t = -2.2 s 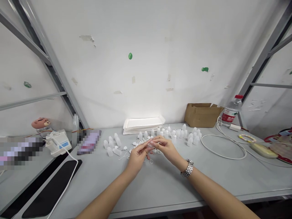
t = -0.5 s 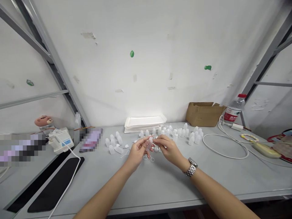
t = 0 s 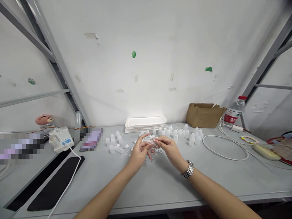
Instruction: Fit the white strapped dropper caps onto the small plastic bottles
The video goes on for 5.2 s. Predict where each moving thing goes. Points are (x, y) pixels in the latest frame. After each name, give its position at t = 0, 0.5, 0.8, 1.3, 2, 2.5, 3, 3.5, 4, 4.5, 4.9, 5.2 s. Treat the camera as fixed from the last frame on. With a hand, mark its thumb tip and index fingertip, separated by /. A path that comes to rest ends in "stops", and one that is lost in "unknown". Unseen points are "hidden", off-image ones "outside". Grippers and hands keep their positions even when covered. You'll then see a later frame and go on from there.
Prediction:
small translucent plastic bottle: (149, 142) (145, 137) (142, 137) (149, 144) (151, 145) (152, 145) (150, 144) (151, 147) (151, 146) (152, 144) (151, 144) (152, 146)
white strapped dropper cap: hidden hidden (155, 147) (158, 138) (155, 142) stops
left hand: (153, 143)/(150, 133) (146, 137)/(146, 132) (145, 137)/(143, 132) (153, 144)/(153, 139) (154, 145)/(154, 141) (154, 144)/(155, 140) (152, 146)/(151, 137) (154, 146)/(156, 143) (152, 146)/(154, 140) (153, 145)/(153, 138) (153, 146)/(152, 139) (153, 148)/(154, 143)
right hand: (155, 141)/(153, 143) (158, 139)/(157, 141) (156, 147)/(156, 150) (162, 134)/(161, 137) (158, 139)/(157, 137) (157, 141)/(155, 139) (155, 140)/(157, 143) (157, 144)/(155, 144) (156, 141)/(156, 142) (158, 143)/(156, 143) (156, 142)/(158, 145) (156, 139)/(159, 145)

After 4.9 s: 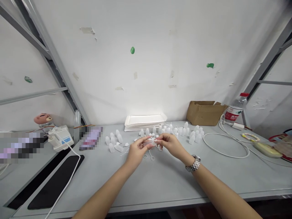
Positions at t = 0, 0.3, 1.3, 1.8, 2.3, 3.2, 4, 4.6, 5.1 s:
left hand: (153, 145)/(152, 137) (153, 147)/(153, 141) (153, 146)/(150, 136) (151, 148)/(152, 139) (152, 146)/(149, 134) (152, 143)/(153, 142) (149, 139)/(150, 141) (146, 140)/(148, 143) (153, 144)/(150, 134)
right hand: (155, 140)/(158, 143) (156, 137)/(159, 143) (156, 140)/(155, 140) (155, 139)/(158, 146) (156, 139)/(159, 146) (154, 138)/(157, 147) (152, 139)/(154, 150) (152, 140)/(155, 149) (157, 135)/(159, 145)

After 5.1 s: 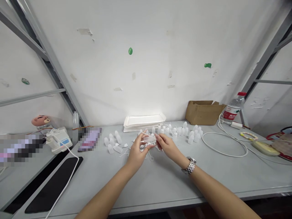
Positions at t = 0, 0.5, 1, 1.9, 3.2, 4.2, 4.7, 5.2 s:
small translucent plastic bottle: (149, 140) (149, 147) (149, 151) (150, 150) (148, 146) stops
left hand: (152, 144)/(149, 134) (149, 148)/(151, 143) (151, 150)/(152, 152) (154, 149)/(153, 145) (150, 145)/(151, 140) stops
right hand: (156, 135)/(158, 145) (151, 147)/(148, 138) (151, 146)/(147, 145) (158, 135)/(158, 139) (159, 133)/(158, 140) (158, 133)/(158, 142) stops

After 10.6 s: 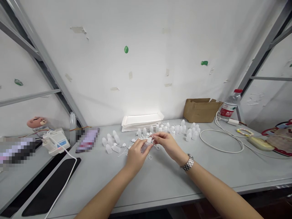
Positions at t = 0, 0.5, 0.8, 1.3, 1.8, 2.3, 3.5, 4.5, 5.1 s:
small translucent plastic bottle: (146, 146) (159, 133) (168, 132) (167, 134) stops
white strapped dropper cap: (150, 141) (162, 129) (168, 127) (167, 129) stops
small translucent plastic bottle: hidden hidden hidden hidden (183, 129) (182, 129) (177, 121) (142, 137) (146, 141)
white strapped dropper cap: hidden hidden hidden hidden hidden hidden hidden (155, 143) (155, 137)
left hand: (150, 145)/(149, 142) (151, 144)/(150, 136) (148, 144)/(149, 138) (148, 144)/(149, 138) (148, 145)/(150, 138) (148, 145)/(150, 139) (149, 144)/(150, 138) (144, 138)/(144, 135) (149, 143)/(148, 138)
right hand: (154, 135)/(152, 136) (163, 127)/(163, 129) (168, 125)/(169, 128) (167, 126)/(167, 129) (184, 124)/(183, 124) (182, 127)/(182, 125) (180, 117)/(179, 117) (155, 143)/(159, 145) (156, 133)/(159, 136)

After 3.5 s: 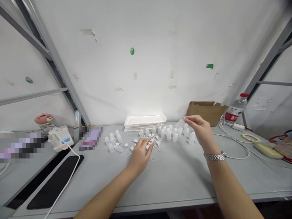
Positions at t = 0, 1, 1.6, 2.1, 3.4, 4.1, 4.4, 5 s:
small translucent plastic bottle: (180, 123) (145, 138) (149, 142) (152, 146) (149, 148) (148, 147) (148, 145) (151, 146)
white strapped dropper cap: hidden (157, 145) (158, 138) (157, 142) (154, 144) (153, 142) (158, 138) (156, 142)
left hand: (152, 145)/(153, 139) (147, 139)/(146, 136) (152, 144)/(151, 139) (153, 148)/(154, 142) (151, 148)/(152, 142) (151, 147)/(152, 141) (151, 146)/(152, 140) (152, 148)/(154, 142)
right hand: (183, 120)/(183, 120) (158, 145)/(161, 146) (159, 135)/(161, 138) (157, 137)/(161, 142) (156, 147)/(155, 148) (158, 144)/(156, 147) (160, 133)/(162, 137) (156, 138)/(160, 142)

